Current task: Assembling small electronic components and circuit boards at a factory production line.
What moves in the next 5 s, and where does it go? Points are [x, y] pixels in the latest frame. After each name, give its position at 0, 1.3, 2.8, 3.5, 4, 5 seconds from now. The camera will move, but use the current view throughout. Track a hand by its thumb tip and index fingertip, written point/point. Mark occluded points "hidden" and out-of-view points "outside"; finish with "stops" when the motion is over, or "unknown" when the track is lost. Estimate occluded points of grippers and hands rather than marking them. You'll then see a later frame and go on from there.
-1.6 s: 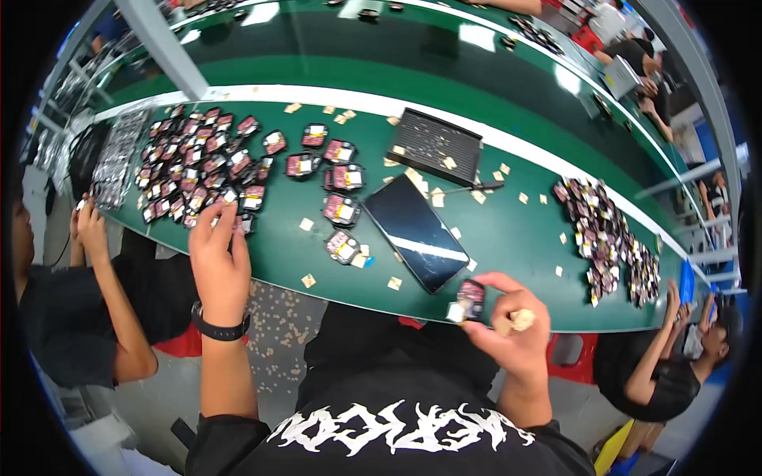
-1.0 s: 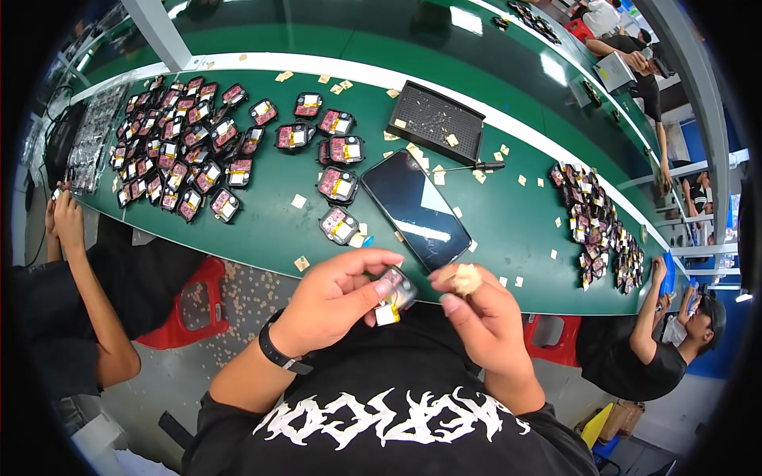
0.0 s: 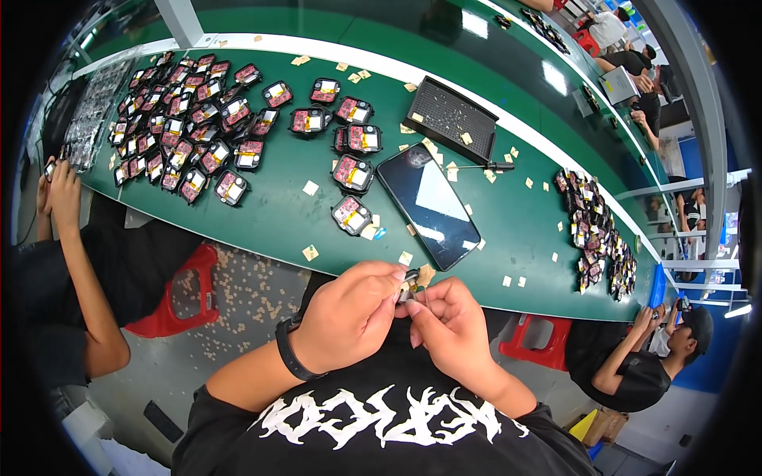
black smartwatch case with red circuit board: [408, 283] [393, 291] [405, 295] [394, 298] [252, 215] [292, 189]
thin metal tweezers: [417, 297] [435, 305] [459, 291] [438, 296] [550, 283] [500, 346]
clump of beige adhesive backing papers: [425, 276] [448, 299] [485, 281] [481, 279] [561, 280] [494, 353]
left hand: [391, 290]/[398, 279] [388, 296]/[385, 280] [390, 308]/[398, 294] [392, 308]/[405, 284] [237, 223]/[230, 208] [474, 300]/[483, 289]
right hand: [412, 307]/[418, 299] [405, 314]/[413, 297] [415, 297]/[426, 288] [442, 302]/[437, 288] [539, 278]/[546, 274] [489, 333]/[494, 322]

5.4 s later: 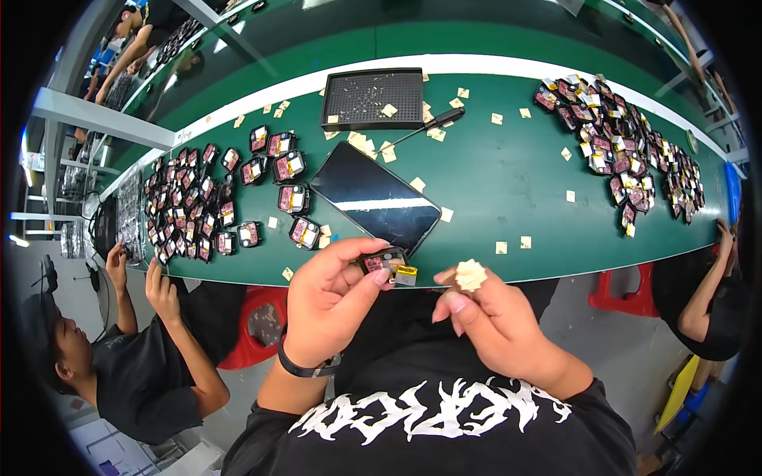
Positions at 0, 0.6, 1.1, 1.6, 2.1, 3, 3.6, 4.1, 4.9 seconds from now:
black smartwatch case with red circuit board: [386, 264] [411, 259] [413, 268] [404, 268] [415, 265] [417, 273] [422, 270] [426, 270] [420, 269]
thin metal tweezers: [443, 287] [428, 277] [430, 277] [444, 282] [441, 281] [455, 289] [448, 285] [449, 289] [458, 291]
clump of beige adhesive backing papers: [470, 275] [431, 257] [432, 256] [465, 264] [438, 265] [462, 275] [435, 274] [438, 270] [483, 289]
left hand: [381, 277]/[378, 244] [397, 269]/[400, 253] [399, 282]/[399, 268] [399, 277]/[391, 255] [407, 278]/[404, 263] [407, 283]/[406, 265] [413, 285]/[412, 270] [418, 287]/[412, 279] [407, 279]/[400, 259]
right hand: [451, 301]/[443, 294] [429, 288]/[432, 292] [425, 285]/[426, 292] [445, 300]/[452, 282] [446, 290]/[454, 281] [454, 296]/[457, 289] [450, 291]/[453, 279] [444, 295]/[449, 285] [447, 304]/[457, 280]

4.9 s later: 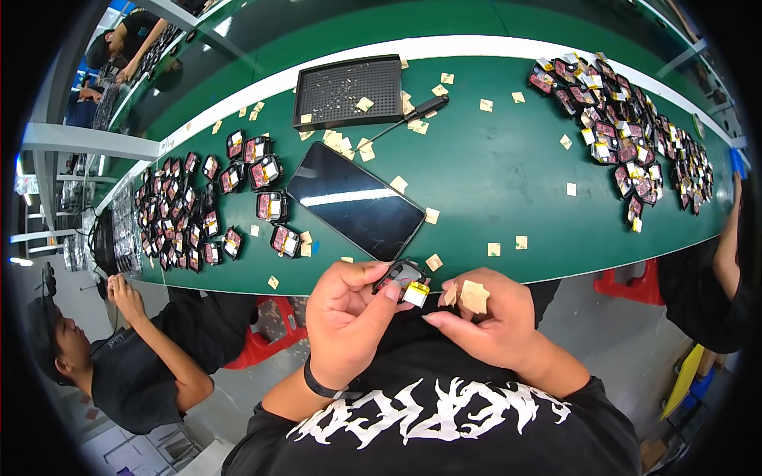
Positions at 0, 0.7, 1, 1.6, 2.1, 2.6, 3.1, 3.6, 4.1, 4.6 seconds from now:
black smartwatch case with red circuit board: [402, 278] [394, 284] [375, 292] [323, 305] [318, 311] [303, 315] [305, 323] [305, 320] [303, 312] [300, 325]
thin metal tweezers: [445, 299] [434, 295] [414, 299] [354, 294] [341, 301] [329, 310] [338, 313] [345, 347] [362, 335] [332, 336]
clump of beige adhesive backing papers: [473, 296] [466, 305] [449, 293] [371, 280] [354, 285] [340, 301] [353, 309] [351, 354] [363, 332] [318, 352]
left hand: [389, 289]/[380, 269] [394, 297]/[389, 280] [372, 311]/[364, 292] [325, 317]/[317, 291] [318, 324]/[315, 295] [291, 328]/[302, 287] [291, 340]/[292, 290] [294, 339]/[310, 290] [294, 330]/[305, 283] [290, 343]/[307, 293]
right hand: [434, 313]/[444, 288] [415, 298]/[419, 287] [389, 305]/[397, 290] [330, 311]/[340, 299] [322, 313]/[331, 302] [316, 318]/[317, 309] [326, 324]/[327, 311] [357, 350]/[326, 334] [358, 347]/[355, 326] [349, 342]/[328, 330]

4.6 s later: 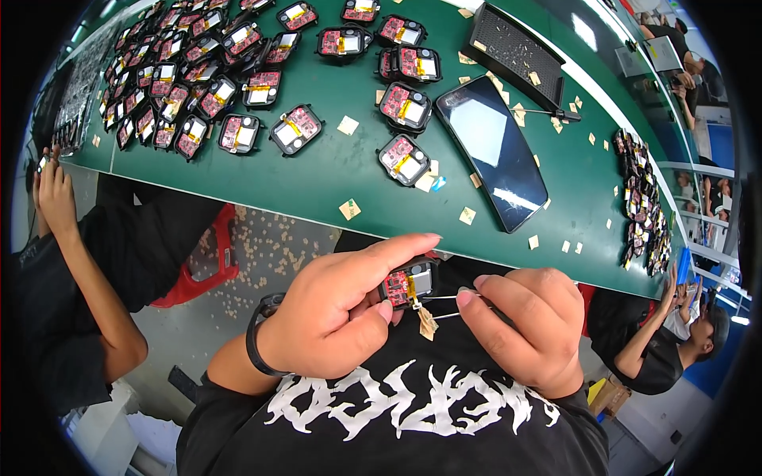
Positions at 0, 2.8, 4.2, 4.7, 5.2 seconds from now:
black smartwatch case with red circuit board: [407, 282] [397, 304] [393, 309] stops
thin metal tweezers: [462, 302] [435, 336] [422, 340] stops
clump of beige adhesive backing papers: [427, 322] [391, 361] [377, 358] stops
left hand: [387, 307]/[421, 239] [383, 336]/[414, 266] [374, 340]/[406, 280] [379, 341]/[411, 280] [381, 337]/[412, 279]
right hand: [477, 310]/[475, 294] [443, 336]/[449, 322] [437, 341]/[435, 333] stops

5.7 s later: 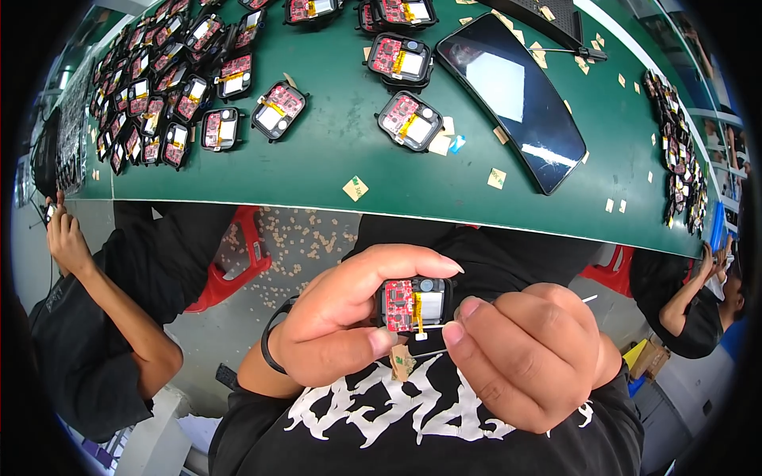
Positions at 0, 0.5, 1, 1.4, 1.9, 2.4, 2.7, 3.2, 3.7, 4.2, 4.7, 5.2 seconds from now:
black smartwatch case with red circuit board: [414, 305] [415, 306] [417, 307] [419, 312] [420, 307] [428, 307] [441, 308] [447, 306] [395, 255] [195, 152] hidden hidden
thin metal tweezers: [448, 337] [445, 339] [447, 340] [445, 344] [448, 342] [458, 342] [463, 338] [466, 337] [530, 271] [591, 201] [586, 233] [579, 254]
clump of beige adhesive backing papers: [401, 362] [399, 364] [400, 363] [402, 368] [404, 361] [415, 361] [421, 351] [423, 353] [507, 288] [577, 197] [578, 231] hidden
left hand: [390, 343]/[431, 263] [387, 341]/[440, 263] [388, 349]/[441, 268] [387, 348]/[444, 276] [377, 349]/[446, 273] [395, 328]/[445, 257] [388, 322]/[447, 248] [417, 318]/[448, 234] [386, 269]/[404, 231] [185, 138]/[181, 133] [537, 269]/[573, 190] [561, 257]/[577, 255]
right hand: [468, 338]/[469, 328] [472, 342]/[462, 326] [476, 346]/[468, 330] [473, 349]/[466, 338] [476, 349]/[469, 337] [481, 344]/[476, 334] [486, 339]/[480, 331] [492, 343]/[484, 326] [545, 276]/[545, 260] [592, 215]/[604, 198] [593, 251]/[597, 228] [587, 273]/[587, 265]

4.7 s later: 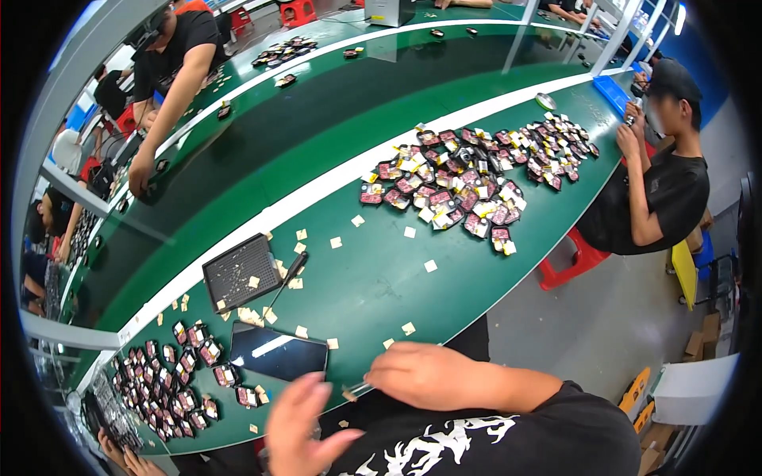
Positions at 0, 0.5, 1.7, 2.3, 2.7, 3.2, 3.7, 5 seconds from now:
black smartwatch case with red circuit board: hidden hidden [461, 310] [392, 362] [389, 363] [392, 360] [397, 360] [398, 360]
thin metal tweezers: [363, 387] [404, 381] [480, 317] [435, 366] [431, 381] [430, 372] hidden hidden
left hand: [345, 425]/[310, 389] [372, 404]/[370, 401] [409, 384]/[399, 350] [396, 372]/[387, 350] [391, 370]/[380, 361] [382, 367]/[389, 350] [390, 367]/[393, 355] [400, 372]/[398, 367]
right hand: [390, 386]/[374, 375] [429, 383]/[428, 377] [472, 323]/[474, 307] [436, 363]/[431, 354] [422, 379]/[429, 372] [422, 371]/[432, 364] [414, 356]/[406, 332] [410, 357]/[412, 343]

